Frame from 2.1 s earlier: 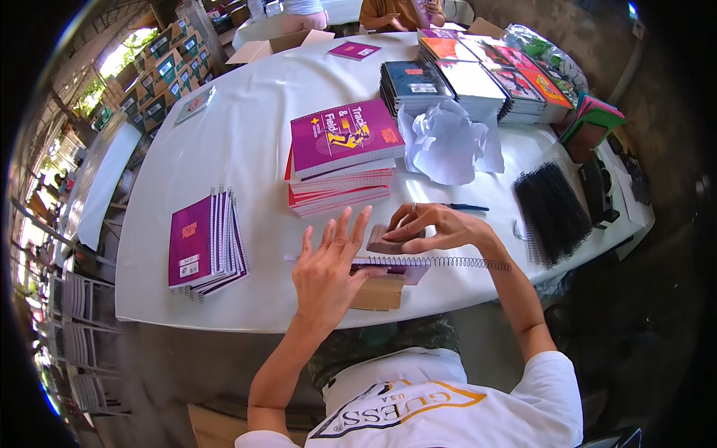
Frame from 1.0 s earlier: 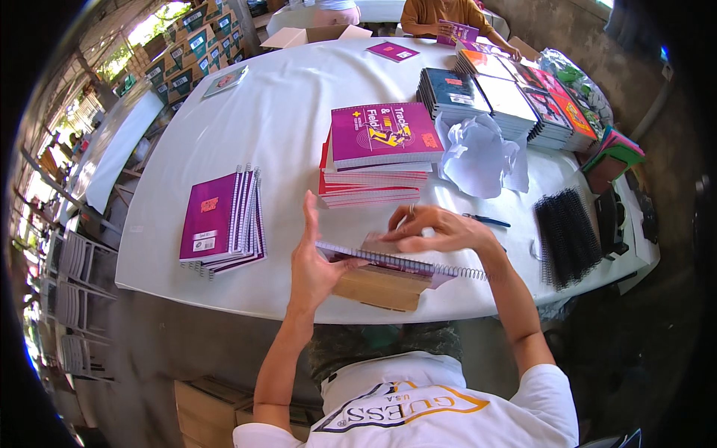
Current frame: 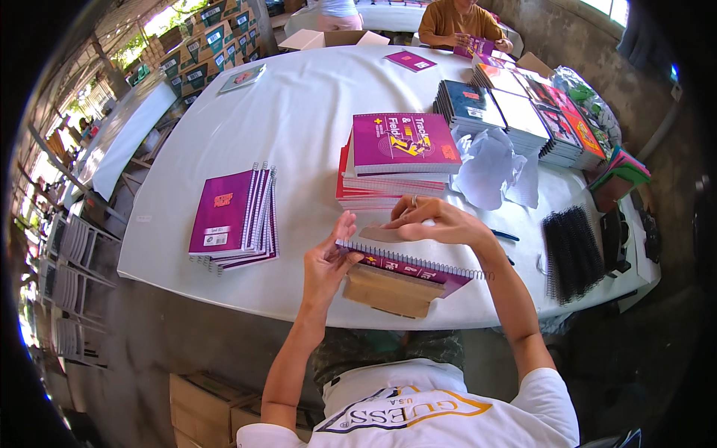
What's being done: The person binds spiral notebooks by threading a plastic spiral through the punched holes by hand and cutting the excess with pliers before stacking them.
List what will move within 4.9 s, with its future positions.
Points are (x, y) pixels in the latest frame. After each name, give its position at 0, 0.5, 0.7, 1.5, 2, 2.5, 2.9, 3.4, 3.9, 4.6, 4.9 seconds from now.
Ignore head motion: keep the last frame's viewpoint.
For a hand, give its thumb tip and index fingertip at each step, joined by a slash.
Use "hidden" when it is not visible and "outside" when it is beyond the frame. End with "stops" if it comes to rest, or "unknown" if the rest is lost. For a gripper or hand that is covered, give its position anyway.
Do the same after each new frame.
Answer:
purple notebook: (403, 267) (371, 240) (388, 253) (386, 249) (241, 182) (230, 185) (225, 212) (232, 207) stops
purple notebook: (403, 141) (403, 141) (403, 141) (403, 141) (403, 141) (403, 141) (403, 141) (421, 142) (432, 209) (404, 265) (404, 265)
brown block: (384, 233) (408, 224) (407, 240) stops
blue-handled pliers: (500, 239) (500, 239) (496, 232) (449, 321) (489, 239) stops
black plastic spiral: (412, 260) (371, 222) (406, 257) (428, 260) (252, 173) (220, 165) (199, 218) hidden hidden hidden hidden
left hand: (365, 254)/(344, 212) (299, 198)/(309, 189) (357, 316)/(359, 252) (413, 293)/(426, 258) (229, 210)/(223, 175) (163, 219)/(159, 171) (204, 211)/(200, 198) (214, 189)/(198, 166) (377, 184)/(388, 162) (313, 263)/(290, 205) (310, 258)/(261, 199)
right hand: (399, 239)/(391, 234) (427, 255)/(424, 231) (482, 249)/(486, 226) (441, 329)/(427, 313) (490, 241)/(489, 229) (284, 198)/(276, 164) (251, 206)/(242, 201) (454, 141)/(473, 150) (483, 238)/(492, 239) (525, 234)/(525, 232) (543, 228)/(547, 225)

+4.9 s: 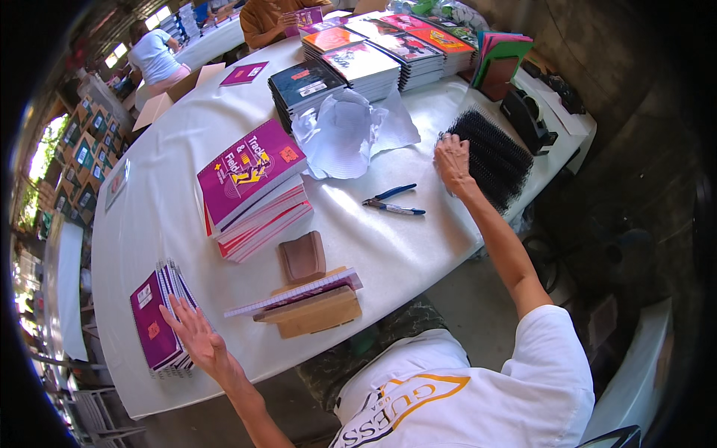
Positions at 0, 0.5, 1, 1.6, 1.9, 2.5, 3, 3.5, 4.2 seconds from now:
brown block: (303, 256) (303, 256) (303, 256) (303, 256) (303, 256) (303, 256) (303, 256) (342, 247) (336, 261)
black plastic spiral: hidden (454, 148) (408, 215) (384, 252) (388, 270) (406, 260) (397, 264) (397, 264) (382, 261)
left hand: (218, 338)/(163, 307) (230, 334)/(166, 304) (349, 278)/(321, 230) (345, 287)/(347, 250) (346, 285)/(341, 247) (355, 282)/(346, 242) (371, 304)/(349, 257) (354, 290)/(303, 230) (343, 290)/(300, 230)
right hand: (442, 152)/(444, 147) (449, 142)/(450, 139) (389, 230)/(367, 220) (364, 273)/(357, 271) (374, 288)/(364, 273) (371, 275)/(364, 261) (369, 256)/(364, 252) (355, 252)/(320, 245) (353, 264)/(331, 258)

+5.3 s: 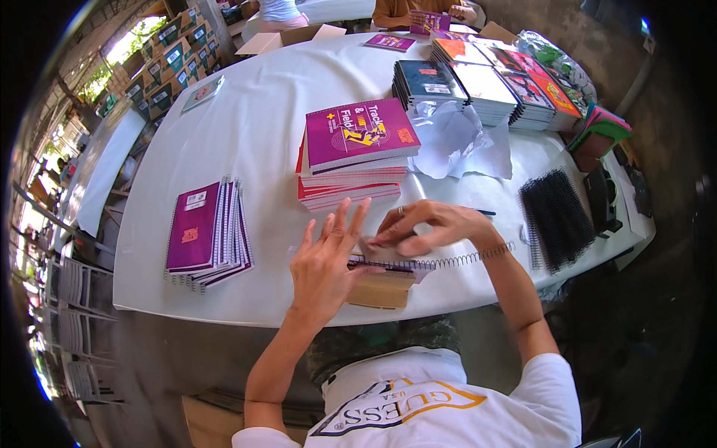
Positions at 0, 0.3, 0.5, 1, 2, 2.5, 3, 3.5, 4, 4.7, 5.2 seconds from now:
purple notebook: (367, 265) (365, 265) (366, 264) (363, 262) (362, 261) (356, 253) (357, 246) (345, 254) (190, 229) stops
purple notebook: (360, 132) (360, 132) (360, 132) (360, 132) (360, 132) (360, 132) (360, 132) (360, 132) (360, 132) (366, 135) (390, 262)
brown block: (383, 249) (381, 234) (369, 243) (360, 236) (346, 228) (377, 225) stops
blue-handled pliers: (484, 213) (484, 213) (484, 213) (484, 213) (484, 213) (465, 219) (434, 311) (428, 287) (470, 221) stops
black plastic spiral: (439, 263) (422, 257) (408, 262) (377, 259) (367, 255) (387, 264) (406, 254) (382, 259) (209, 226) (208, 230) hidden
left hand: (377, 269)/(363, 201) (365, 271)/(347, 201) (353, 266)/(331, 199) (330, 258)/(288, 210) (313, 252)/(293, 212) (344, 322)/(350, 271) (393, 291)/(387, 249) (351, 280)/(346, 241) (219, 264)/(202, 228) (305, 163)/(284, 130) (321, 261)/(342, 234)
right hand: (405, 255)/(378, 241) (385, 244)/(365, 235) (382, 248)/(362, 239) (365, 244)/(354, 233) (341, 237)/(337, 221) (465, 230)/(466, 207) (420, 323)/(422, 294) (431, 287)/(415, 282) (447, 178)/(447, 164) (431, 150)/(442, 148) (434, 274)/(437, 267)

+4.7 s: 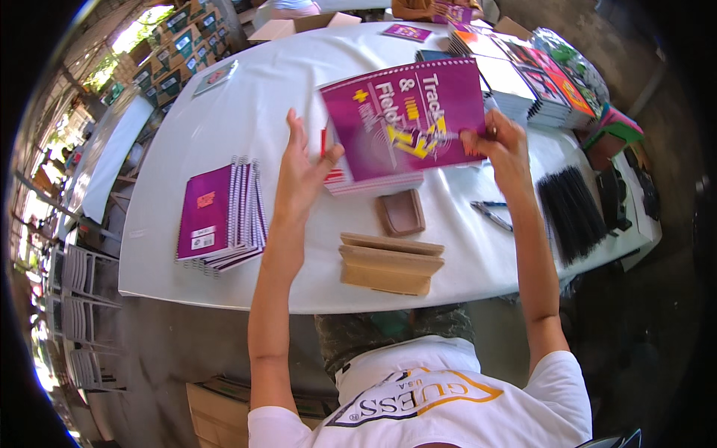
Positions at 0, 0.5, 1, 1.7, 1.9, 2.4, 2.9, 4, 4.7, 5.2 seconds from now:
purple notebook: (406, 118) (430, 243) (405, 245) (411, 246) (411, 246) (403, 251) stops
brown block: (400, 213) (400, 213) (400, 213) (400, 213) (400, 213) (400, 213) (400, 213) (400, 213) (477, 235) (461, 241)
black plastic spiral: hidden hidden hidden (546, 199) (518, 226) (515, 253) (509, 256) (525, 247) (499, 256) (486, 256)
left hand: (341, 141)/(318, 108) (360, 240)/(381, 213) (362, 266)/(336, 205) (369, 256)/(301, 185) (450, 264)/(453, 201) (450, 264)/(469, 229) (451, 270)/(471, 236) (464, 276)/(480, 236) (456, 266)/(457, 193) (440, 263)/(446, 189)
right hand: (464, 138)/(474, 136) (461, 260)/(465, 253) (420, 285)/(441, 245) (543, 189)/(545, 186) (506, 222)/(502, 215) (480, 262)/(480, 252) (479, 265)/(476, 256) (477, 276)/(473, 265) (489, 237)/(455, 223) (475, 251)/(443, 233)

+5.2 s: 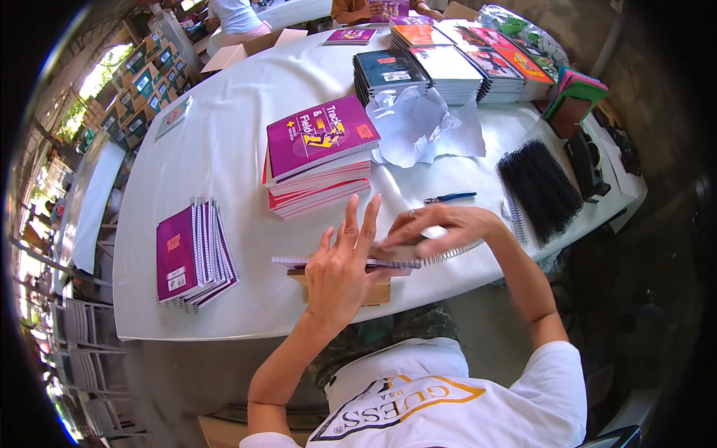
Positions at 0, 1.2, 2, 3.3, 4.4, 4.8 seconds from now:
purple notebook: (344, 267) (347, 266) (347, 256) (344, 260) (317, 253) (331, 254)
brown block: (397, 250) (368, 253) (346, 227) (335, 239) (340, 216) hidden
black plastic spiral: (431, 259) (426, 259) (383, 239) (361, 257) (321, 240) (381, 256)
left hand: (390, 271)/(374, 199) (362, 268)/(341, 201) (332, 265)/(299, 202) (307, 256)/(274, 224) (261, 236)/(271, 218) (366, 313)/(365, 275)
right hand: (418, 256)/(385, 242) (400, 256)/(368, 239) (364, 247)/(336, 229) (351, 237)/(330, 232) (367, 233)/(357, 209) (455, 220)/(448, 199)

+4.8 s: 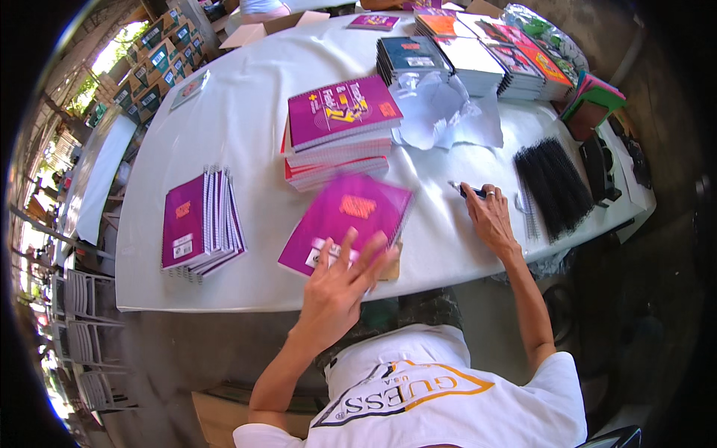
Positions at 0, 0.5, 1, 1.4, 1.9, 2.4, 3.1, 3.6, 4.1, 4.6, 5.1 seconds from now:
purple notebook: (347, 224) (345, 221) (330, 224) (145, 194) (137, 213) (187, 227) (185, 221) stops
purple notebook: (342, 110) (342, 110) (342, 110) (342, 110) (342, 110) (354, 108) (383, 201) (350, 230) (354, 231) (347, 236) (344, 237)
blue-handled pliers: (470, 193) (426, 282) (408, 274) (440, 220) (458, 186) stops
black plastic spiral: (398, 230) (391, 221) (376, 227) (151, 180) (112, 237) (167, 239) hidden hidden hidden hidden hidden
black plastic spiral: hidden hidden hidden hidden hidden hidden hidden hidden (523, 170) (454, 223) (467, 234)
left hand: (376, 289)/(380, 248) (376, 263)/(379, 225) (336, 259)/(352, 219) (145, 225)/(129, 202) (118, 214)/(125, 187) (172, 222)/(163, 204) (306, 184)/(322, 156) (294, 255)/(265, 209) (259, 244)/(201, 201) (403, 238)/(410, 194) (402, 240)/(413, 201)
right hand: (468, 206)/(464, 185) (418, 297)/(409, 267) (416, 266)/(398, 263) (422, 180)/(420, 153) (179, 195)/(160, 191) (382, 97)/(405, 93) (429, 223)/(432, 207) (454, 224)/(446, 209) (518, 165)/(520, 160) (430, 228)/(424, 214) (435, 242)/(432, 223)

